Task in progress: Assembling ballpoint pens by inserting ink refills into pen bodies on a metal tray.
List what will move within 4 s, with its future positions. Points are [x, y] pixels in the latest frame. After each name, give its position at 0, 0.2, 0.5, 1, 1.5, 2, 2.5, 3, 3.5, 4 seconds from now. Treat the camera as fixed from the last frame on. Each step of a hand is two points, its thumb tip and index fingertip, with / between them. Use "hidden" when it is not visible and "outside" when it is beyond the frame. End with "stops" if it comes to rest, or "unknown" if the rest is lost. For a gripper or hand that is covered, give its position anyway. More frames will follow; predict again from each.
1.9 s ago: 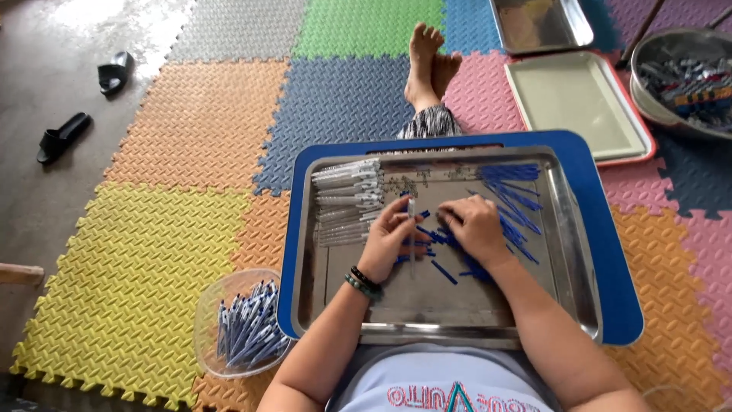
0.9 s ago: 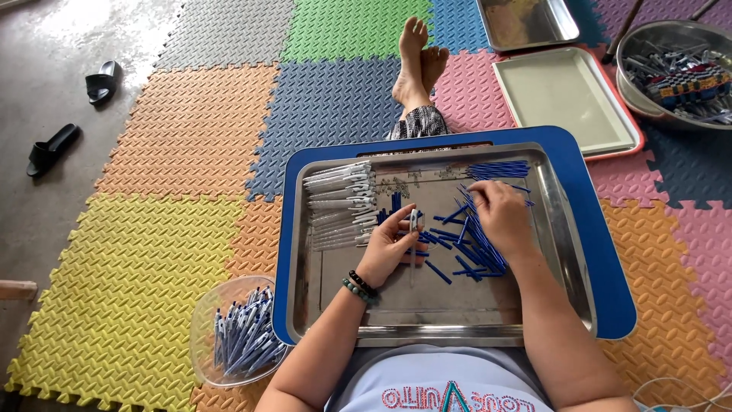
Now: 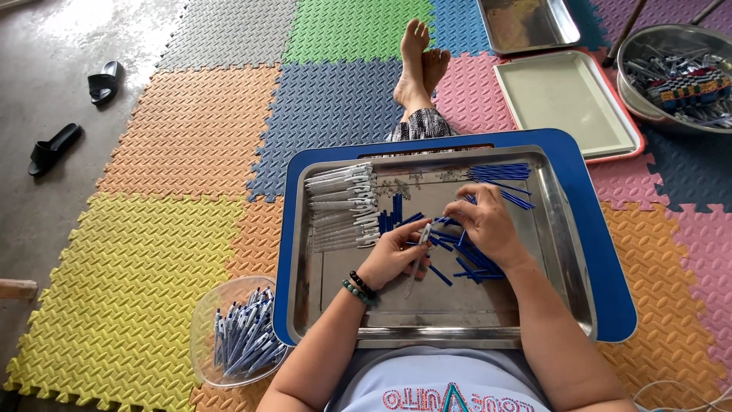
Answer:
thin blue ink refill: [452, 211] [451, 210] [431, 240] hidden hidden hidden hidden hidden hidden hidden
short blue pen plunger: hidden hidden hidden [446, 220] [444, 205] [441, 210] [442, 214] [439, 221] [441, 216] hidden
left hand: [428, 249]/[433, 220] [430, 257]/[437, 230] [431, 256]/[436, 227] [420, 236]/[417, 205] [428, 245]/[428, 218] [432, 251]/[435, 228] [436, 256]/[437, 234] [436, 252]/[438, 235] [432, 256]/[438, 242] [430, 255]/[437, 242]
right hand: [449, 213]/[446, 211] [447, 218]/[443, 215] [439, 220]/[427, 216] [457, 217]/[452, 213] [445, 205]/[441, 201] [439, 212]/[442, 193] [442, 204]/[440, 197] [441, 210]/[437, 207] [444, 204]/[438, 206] [440, 211]/[434, 215]

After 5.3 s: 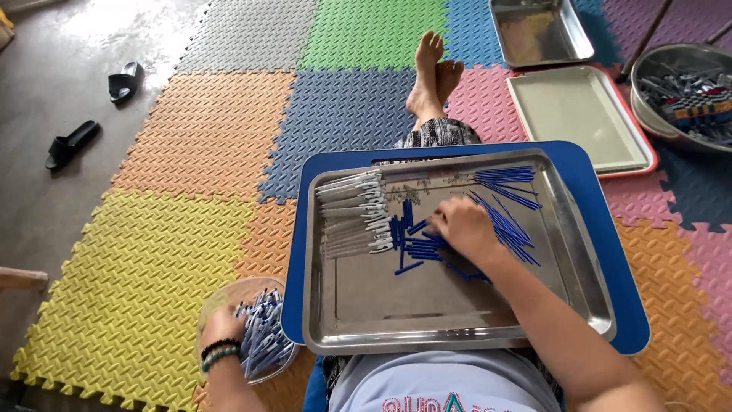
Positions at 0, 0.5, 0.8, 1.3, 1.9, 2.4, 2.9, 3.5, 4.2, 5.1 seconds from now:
clear pen barrel with white top: hidden hidden hidden [362, 240] [445, 246] [443, 255] [435, 247] [436, 250] [444, 260] [435, 248]
left hand: [249, 314]/[237, 308] [387, 233]/[392, 223] [401, 241]/[404, 231] [374, 256]/[370, 250] [448, 253]/[451, 239] [442, 262]/[447, 247] [435, 253]/[439, 238] [437, 256]/[441, 243] [441, 267]/[447, 255] [436, 255]/[442, 238]
right hand: [430, 222]/[440, 219] [440, 237]/[445, 236] [460, 228]/[459, 214] [426, 244]/[423, 234] [467, 216]/[469, 210] [453, 224]/[454, 219] [482, 214]/[483, 213] [481, 220]/[480, 219] [468, 234]/[464, 233] [476, 231]/[471, 227]

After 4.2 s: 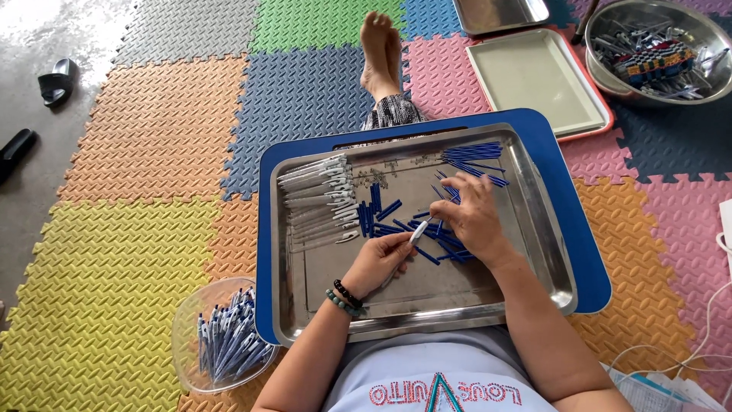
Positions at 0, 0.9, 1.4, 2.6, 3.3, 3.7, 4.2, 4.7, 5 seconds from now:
clear pen barrel with white top: [412, 240] [401, 229] [397, 229] [402, 247] [399, 239] [408, 248] [409, 248] [410, 243] [410, 242]
thin blue ink refill: [440, 207] hidden hidden [468, 189] [457, 197] [446, 205] [424, 224] hidden hidden
short blue pen plunger: hidden [426, 213] [440, 196] hidden hidden hidden hidden [426, 216] [423, 216]
left hand: [409, 247]/[414, 235] [402, 236]/[407, 219] [401, 241]/[383, 198] [402, 243]/[408, 223] [402, 244]/[402, 225] [411, 256]/[417, 236] [414, 255]/[418, 236] [411, 255]/[413, 225] [411, 255]/[414, 226]
right hand: [432, 212]/[428, 211] [441, 208]/[435, 204] [443, 197]/[451, 193] [510, 173]/[501, 179] [495, 178]/[487, 182] [484, 179]/[477, 184] [435, 203]/[433, 210] [436, 205]/[429, 198] [429, 208]/[424, 194]

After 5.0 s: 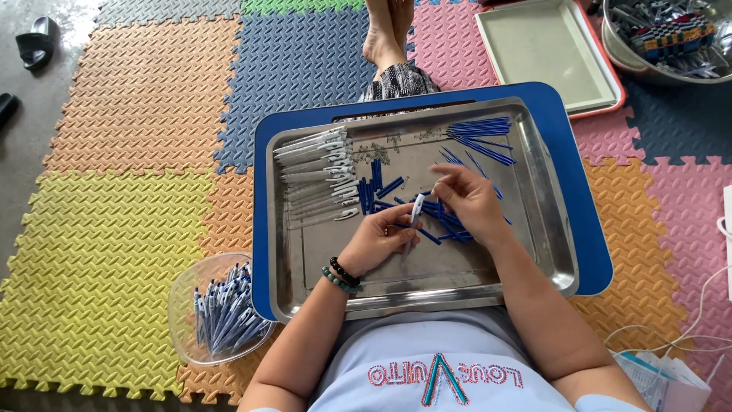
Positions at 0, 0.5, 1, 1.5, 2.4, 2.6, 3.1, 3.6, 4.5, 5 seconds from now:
clear pen barrel with white top: [413, 220] [419, 228] [417, 227] [416, 226] [415, 225] [416, 228] [374, 206] hidden hidden hidden
left hand: [414, 233]/[417, 204] [419, 240]/[426, 213] [418, 239]/[424, 215] [418, 237]/[423, 216] [417, 237]/[421, 218] [419, 239]/[423, 219] [374, 224]/[376, 202] [219, 297]/[206, 286] [413, 219]/[416, 204] [422, 230]/[426, 216]
right hand: [435, 185]/[430, 170] [449, 174]/[450, 172] [439, 180]/[436, 176] [434, 188]/[432, 185] [430, 193]/[429, 198] [430, 193]/[432, 199] [441, 177]/[441, 173] [427, 195]/[429, 186] [438, 177]/[437, 174] [433, 181]/[435, 177]

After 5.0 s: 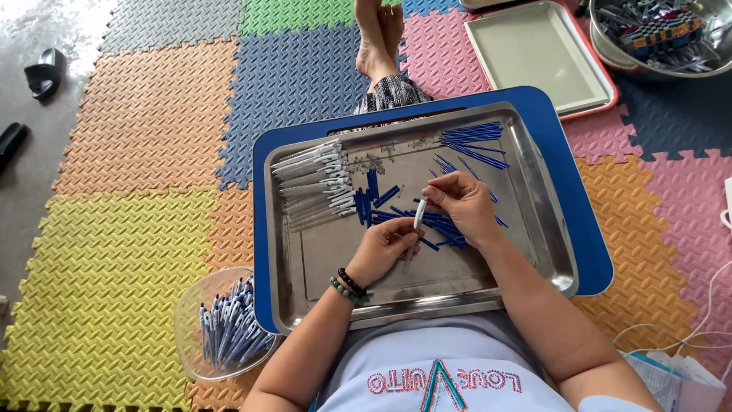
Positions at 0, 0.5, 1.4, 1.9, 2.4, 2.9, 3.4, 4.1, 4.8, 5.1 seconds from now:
clear pen barrel with white top: [416, 224] [413, 224] [403, 217] [405, 219] [408, 224] [399, 214] [399, 216] [407, 224] stops
thin blue ink refill: hidden hidden [463, 183] [438, 187] [435, 191] [405, 188] hidden hidden hidden hidden
short blue pen plunger: hidden hidden [429, 203] [429, 203] [429, 203] [428, 202] [427, 182] [431, 191] [429, 197] [427, 198]
left hand: [418, 237]/[422, 223] [415, 235]/[419, 221] [405, 226]/[407, 211] [406, 227]/[409, 212] [406, 233]/[412, 219] [400, 221]/[403, 204] [401, 223]/[402, 207] [404, 233]/[409, 217] [412, 236]/[416, 221] [413, 235]/[415, 221]
right hand: [424, 189]/[427, 184] [422, 193]/[422, 193] [462, 176]/[462, 176] [437, 186]/[433, 185] [430, 193]/[427, 192] [432, 193]/[437, 189] [434, 186]/[433, 183] [433, 187]/[438, 176] [431, 187]/[428, 187] [429, 188]/[425, 191]

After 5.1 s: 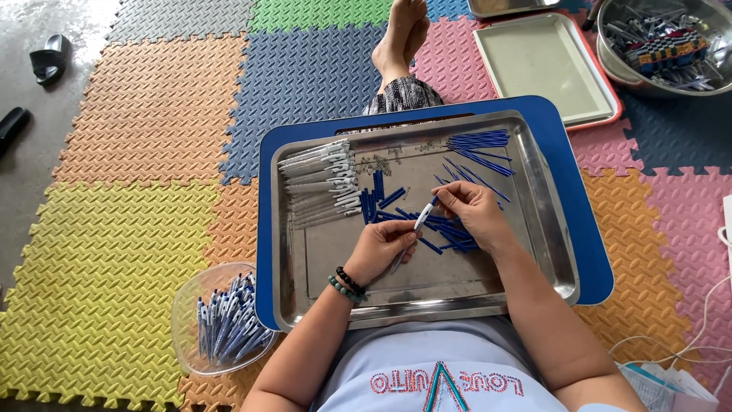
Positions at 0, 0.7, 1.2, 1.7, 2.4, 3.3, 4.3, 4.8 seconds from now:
clear pen barrel with white top: [415, 229] [413, 229] [413, 229] [414, 229] [241, 234] hidden hidden hidden
clear pen barrel with white top: hidden hidden hidden hidden hidden hidden [384, 191] [412, 222]
left hand: [418, 237]/[421, 223] [415, 235]/[419, 223] [415, 236]/[418, 224] [415, 235]/[419, 224] [242, 253]/[239, 241] [268, 209]/[266, 199] [381, 202]/[386, 188] [417, 232]/[416, 213]
right hand: [437, 191]/[433, 193] [431, 197]/[430, 205] [430, 198]/[431, 208] [431, 200]/[424, 200] [400, 216]/[398, 196] [426, 201]/[419, 195] [440, 190]/[438, 183] [429, 192]/[430, 187]

